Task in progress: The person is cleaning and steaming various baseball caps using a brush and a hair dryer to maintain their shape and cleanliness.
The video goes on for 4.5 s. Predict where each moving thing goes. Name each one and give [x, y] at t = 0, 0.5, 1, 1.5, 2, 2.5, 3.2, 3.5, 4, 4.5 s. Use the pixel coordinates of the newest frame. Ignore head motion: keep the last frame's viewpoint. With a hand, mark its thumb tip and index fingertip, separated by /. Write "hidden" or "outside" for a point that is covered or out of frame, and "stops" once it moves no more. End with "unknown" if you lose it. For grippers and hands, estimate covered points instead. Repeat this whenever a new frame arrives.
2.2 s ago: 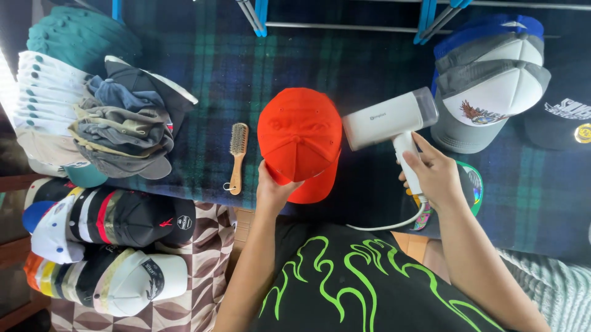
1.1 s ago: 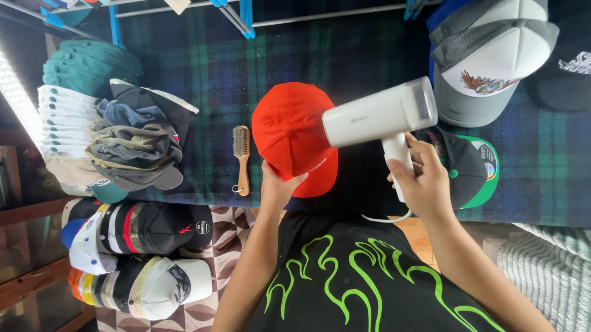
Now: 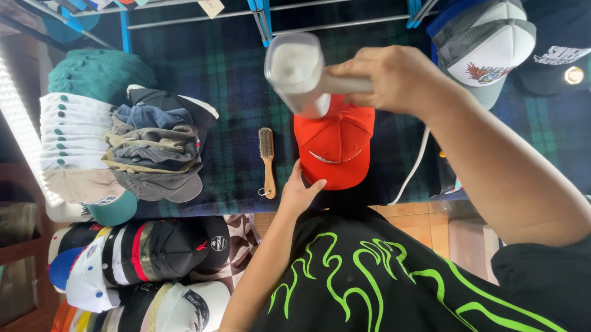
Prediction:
red baseball cap: [334, 140] [333, 131] [328, 130] stops
white handheld steamer: [300, 77] [420, 91] [397, 114] [419, 111] [411, 109] [408, 155] [388, 130] [395, 147] [385, 149] [373, 162]
left hand: [323, 180]/[300, 158] [323, 178]/[300, 159] [325, 175]/[298, 160] [323, 174]/[296, 161] [326, 170]/[300, 161] [320, 176]/[297, 161] [320, 182]/[304, 165] [321, 185]/[304, 167] [318, 181]/[308, 167] [302, 174]/[307, 170]
right hand: [350, 99]/[329, 70] [430, 134]/[445, 109] [399, 158]/[414, 141] [421, 153]/[439, 133] [409, 139]/[419, 129] [392, 195]/[406, 174] [364, 181]/[391, 155] [379, 193]/[397, 180] [368, 197]/[388, 179] [356, 207]/[372, 195]

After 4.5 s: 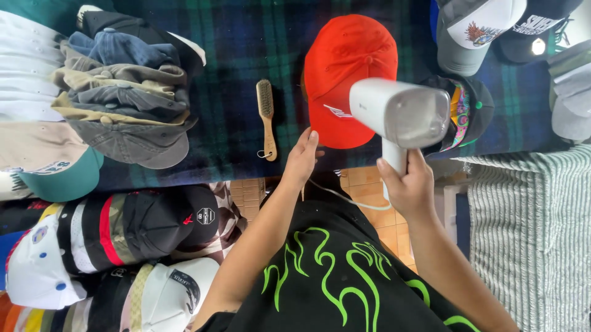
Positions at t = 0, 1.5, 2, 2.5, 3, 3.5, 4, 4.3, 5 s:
white handheld steamer: [398, 113] [309, 147] [357, 155] [413, 87] [417, 88] [416, 97] [391, 135] [414, 112] [299, 141]
left hand: [315, 130]/[312, 128] [272, 140]/[295, 142] [283, 127]/[305, 130] [309, 111]/[319, 112] [308, 121]/[304, 117] [309, 119]/[306, 116] [310, 115]/[310, 113] [312, 115]/[314, 113] [303, 122]/[310, 123]
right hand: [379, 161]/[394, 148] [328, 179]/[330, 156] [348, 183]/[349, 166] [396, 114]/[395, 115] [408, 118]/[405, 119] [400, 123]/[402, 123] [377, 160]/[377, 169] [393, 136]/[397, 135] [305, 179]/[316, 157]

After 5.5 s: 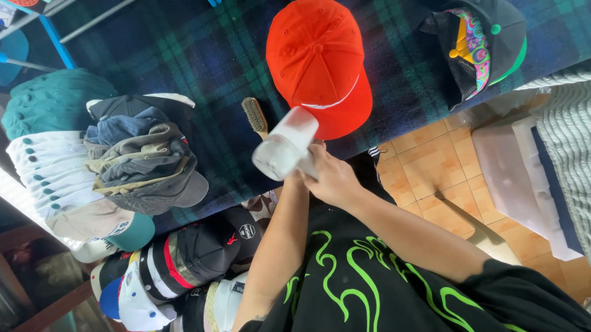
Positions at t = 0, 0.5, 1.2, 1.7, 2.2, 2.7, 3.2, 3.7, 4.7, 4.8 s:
white handheld steamer: [286, 144] [393, 112] [420, 59] [373, 134] [287, 142] [338, 147] [415, 63] [404, 111] [320, 145] [299, 144]
left hand: [289, 125]/[309, 124] [301, 121]/[310, 123] [299, 123]/[309, 123] [300, 124]/[309, 123] [284, 134]/[302, 133] [288, 129]/[304, 128] [298, 125]/[306, 126] [297, 126]/[305, 127] [293, 131]/[309, 126] [296, 135]/[311, 129]
right hand: [300, 175]/[309, 151] [379, 143]/[379, 151] [396, 94]/[398, 98] [357, 158]/[364, 159] [286, 178]/[298, 156] [334, 183]/[344, 164] [392, 92]/[394, 98] [380, 141]/[383, 146] [322, 181]/[328, 162] [296, 176]/[308, 156]

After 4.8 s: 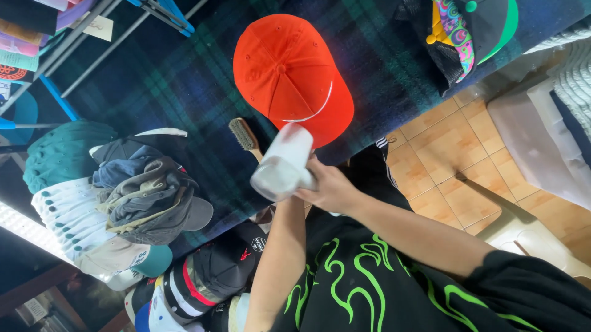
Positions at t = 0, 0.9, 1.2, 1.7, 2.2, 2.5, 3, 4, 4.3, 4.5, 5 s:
red baseball cap: [292, 78] [288, 78] [292, 80] [300, 92] [307, 86] [307, 82] [304, 76] [323, 41] [342, 44] [397, 4] [523, 14]
white handheld steamer: [283, 162] [378, 114] [393, 68] outside outside stops
left hand: [285, 150]/[299, 141] [287, 142]/[300, 143] [288, 140]/[302, 141] [295, 142]/[301, 138] [304, 139]/[296, 135] [305, 135]/[292, 133] [299, 130]/[286, 121] [216, 134]/[202, 112] [251, 142]/[233, 64] [354, 103]/[339, 66] [456, 60]/[517, 43]
right hand: [288, 192]/[299, 169] [372, 144]/[374, 145] [388, 101]/[391, 103] [386, 5]/[380, 13] [328, 10]/[329, 25] [358, 33]/outside [353, 87]/[348, 77] [397, 78]/[407, 46] [448, 10]/outside outside outside

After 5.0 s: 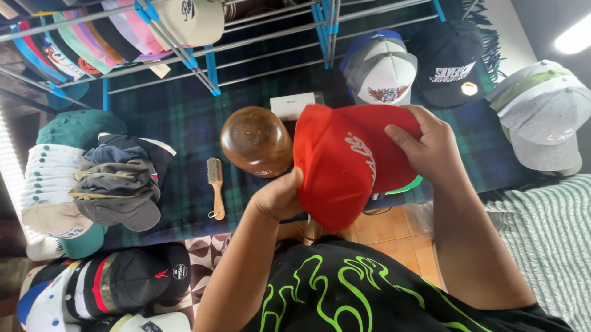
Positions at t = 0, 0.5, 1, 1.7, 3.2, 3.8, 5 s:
red baseball cap: [351, 160] [369, 155] [351, 178] [272, 109] outside [498, 286] [240, 33]
left hand: [300, 165]/[339, 171] [309, 161]/[327, 174] [314, 163]/[329, 167] [230, 106]/[250, 98] [576, 327]/[573, 322] [490, 219]/[489, 214] [234, 109]/[234, 106]
right hand: [383, 129]/[389, 114] [402, 132]/[407, 115] [392, 146]/[386, 139] [313, 112]/[317, 102] outside outside/[575, 304] [263, 30]/[271, 19]

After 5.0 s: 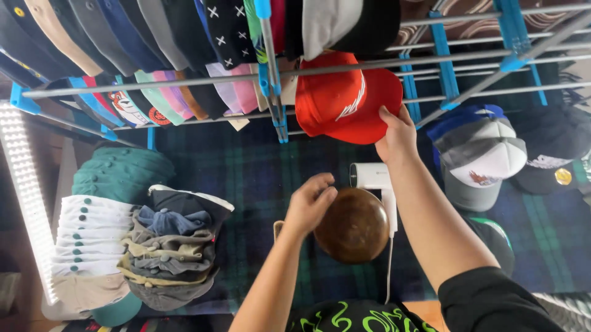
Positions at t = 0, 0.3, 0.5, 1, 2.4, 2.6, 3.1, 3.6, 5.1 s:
red baseball cap: [347, 100] [327, 91] [320, 90] [350, 103] outside outside outside outside outside
left hand: [335, 191]/[331, 185] [345, 204]/[340, 189] [346, 202]/[340, 187] [347, 204]/[340, 188] outside outside outside outside outside
right hand: [381, 105]/[390, 91] [357, 74]/[361, 60] [342, 67]/[346, 62] [379, 91]/[385, 78] outside outside outside outside outside

